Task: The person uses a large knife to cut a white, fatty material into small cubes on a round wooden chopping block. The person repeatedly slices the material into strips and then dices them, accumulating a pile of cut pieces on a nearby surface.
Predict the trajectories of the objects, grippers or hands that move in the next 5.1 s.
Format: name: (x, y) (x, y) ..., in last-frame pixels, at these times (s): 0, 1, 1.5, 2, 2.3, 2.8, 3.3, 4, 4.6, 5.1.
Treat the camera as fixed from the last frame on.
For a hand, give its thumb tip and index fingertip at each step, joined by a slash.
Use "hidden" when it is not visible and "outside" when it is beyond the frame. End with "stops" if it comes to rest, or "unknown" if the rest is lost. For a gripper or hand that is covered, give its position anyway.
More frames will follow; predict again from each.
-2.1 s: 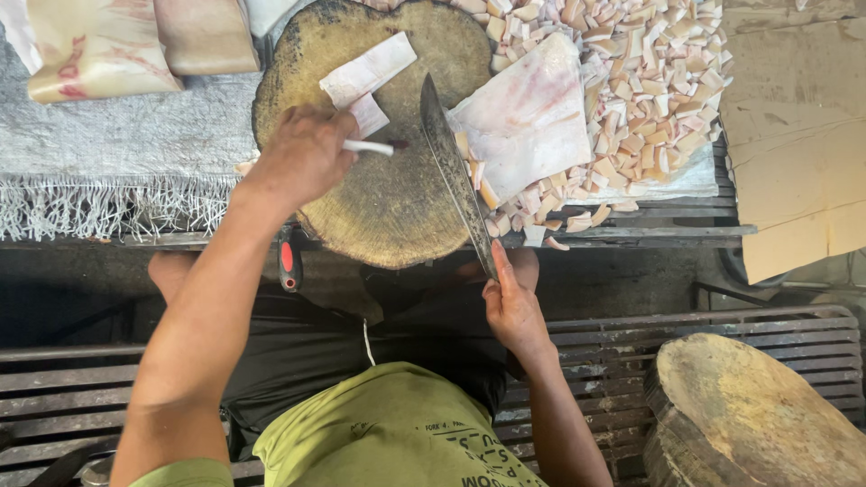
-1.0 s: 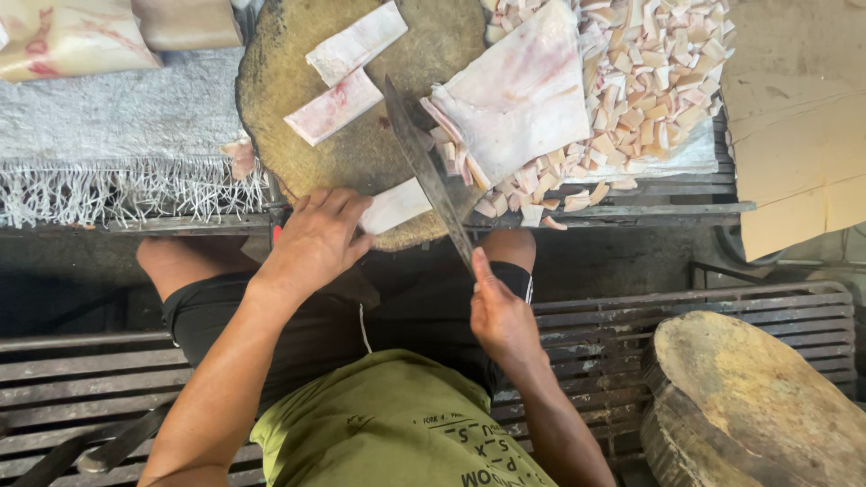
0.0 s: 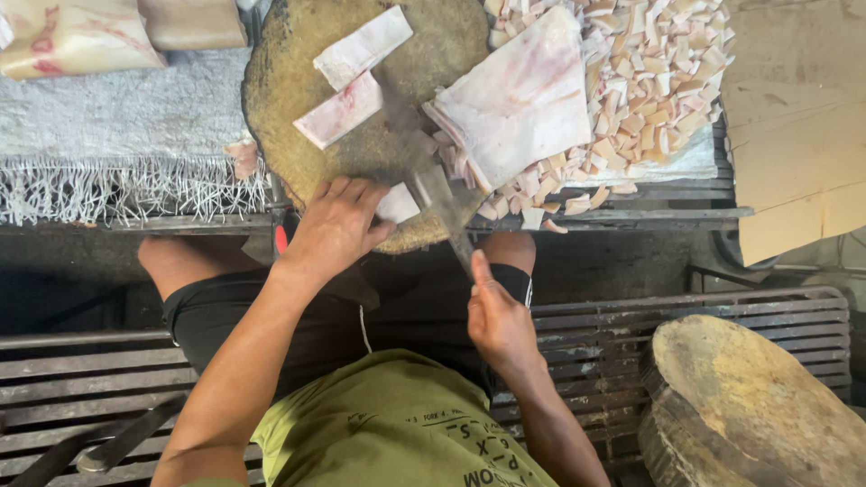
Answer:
large machete knife: (436, 192) (434, 178) (447, 179) (438, 181) (542, 138) (488, 140) (496, 139) (399, 188) (414, 190) (542, 158)
pork skin strip with red mark: (338, 110) (345, 112) (351, 106) (372, 165) (391, 210) (388, 211) (393, 205) (391, 204) (390, 200) hidden
left hand: (388, 222)/(383, 185) (344, 166)/(323, 122) (337, 136)/(324, 97) (356, 191)/(355, 159) (375, 241)/(372, 184) (364, 234)/(360, 200) (376, 227)/(373, 196) (381, 227)/(373, 196) (379, 232)/(361, 179) (464, 183)/(465, 105)
right hand: (477, 298)/(482, 257) (475, 301)/(482, 257) (491, 294)/(494, 254) (477, 293)/(483, 251) (513, 296)/(547, 265) (499, 297)/(522, 259) (499, 296)/(524, 259) (460, 299)/(463, 262) (463, 299)/(467, 254) (522, 268)/(548, 228)

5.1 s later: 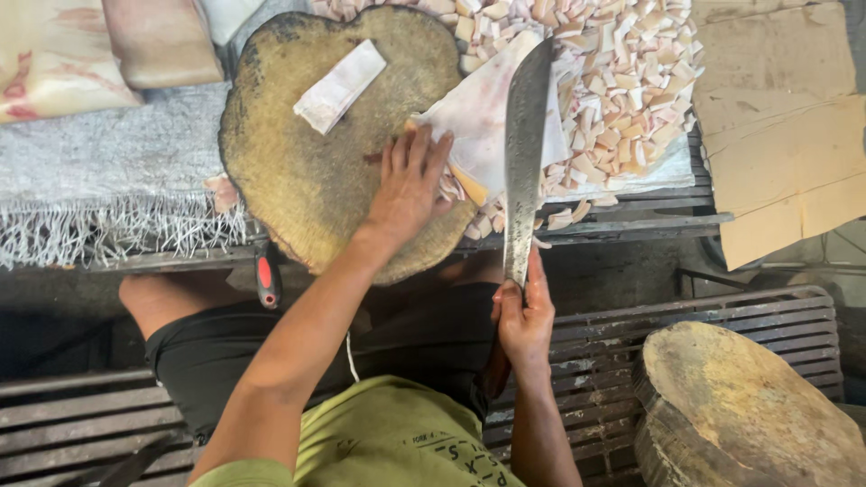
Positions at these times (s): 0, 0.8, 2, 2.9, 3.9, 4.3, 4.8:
large machete knife: (522, 176) (482, 169) (492, 164) (442, 181) (419, 209) (545, 176) (509, 200)
long white pork skin strip: (340, 85) (344, 76) (370, 238) stops
large pork skin sheet: (490, 119) (511, 109) (511, 109) (511, 109) (511, 109) (505, 109) (479, 55)
left hand: (447, 203)/(444, 128) (349, 108)/(321, 67) (326, 280)/(339, 240) (339, 261)/(355, 238) (354, 254)/(366, 234) (481, 143)/(443, 95) (441, 25)/(431, 2)
right hand: (508, 285)/(532, 244) (477, 280)/(497, 242) (492, 317)/(516, 281) (478, 318)/(491, 278) (459, 326)/(469, 280) (520, 291)/(546, 254) (513, 323)/(529, 284)

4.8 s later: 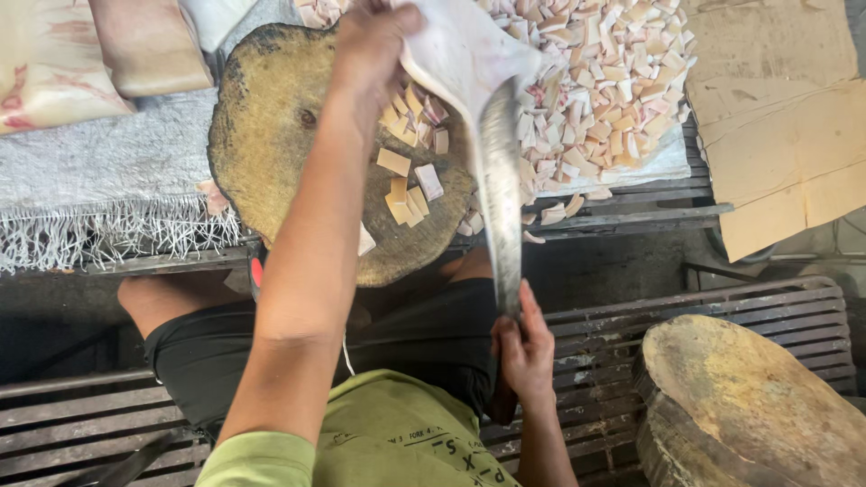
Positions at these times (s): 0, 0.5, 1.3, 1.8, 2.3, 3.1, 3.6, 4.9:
large machete knife: (501, 196) (424, 184) (446, 172) (490, 161) (491, 173) (648, 281) (444, 197) (579, 163)
large pork skin sheet: (463, 51) (301, 45) (311, 152) (379, 56) (377, 175) (377, 175) (370, 194) (371, 206)
left hand: (423, 23)/(414, 1) outside (307, 215)/(262, 182) (400, 71)/(387, 47) (354, 225)/(343, 199) (352, 239)/(331, 202) (347, 252)/(329, 220) (340, 277)/(320, 244)
right hand: (508, 319)/(522, 280) (491, 271)/(479, 236) (470, 286)/(480, 245) (490, 271)/(507, 230) (494, 299)/(513, 257) (525, 316)/(559, 302) (485, 327)/(497, 283) (507, 319)/(549, 294)

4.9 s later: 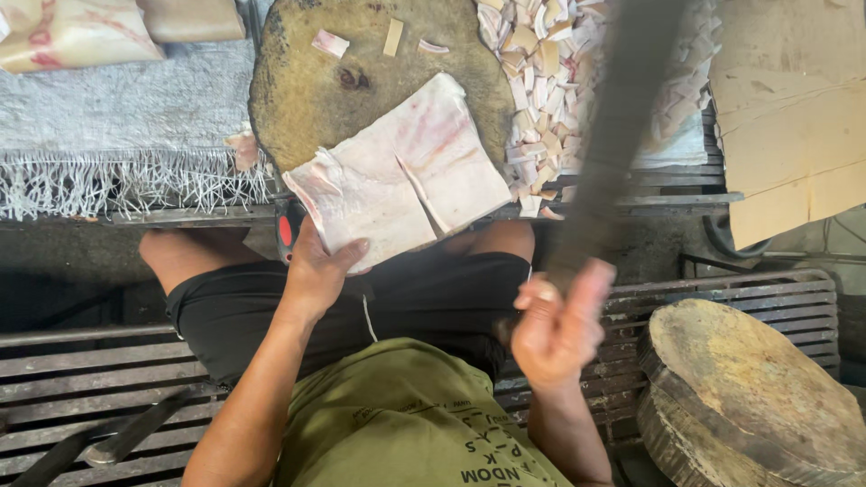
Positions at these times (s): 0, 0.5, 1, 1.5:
large machete knife: (616, 135) (423, 179) (467, 135) (418, 155)
large pork skin sheet: (399, 172) (323, 197) (388, 184) (392, 193)
rectangular pink-streaked pork skin piece: hidden (458, 154) (488, 118) (478, 118)
left hand: (363, 243)/(342, 209) (308, 224)/(301, 177) (347, 159)/(335, 137) (348, 185)/(330, 177)
right hand: (530, 288)/(578, 263) (469, 288)/(471, 242) (488, 245)/(502, 203) (461, 273)/(465, 225)

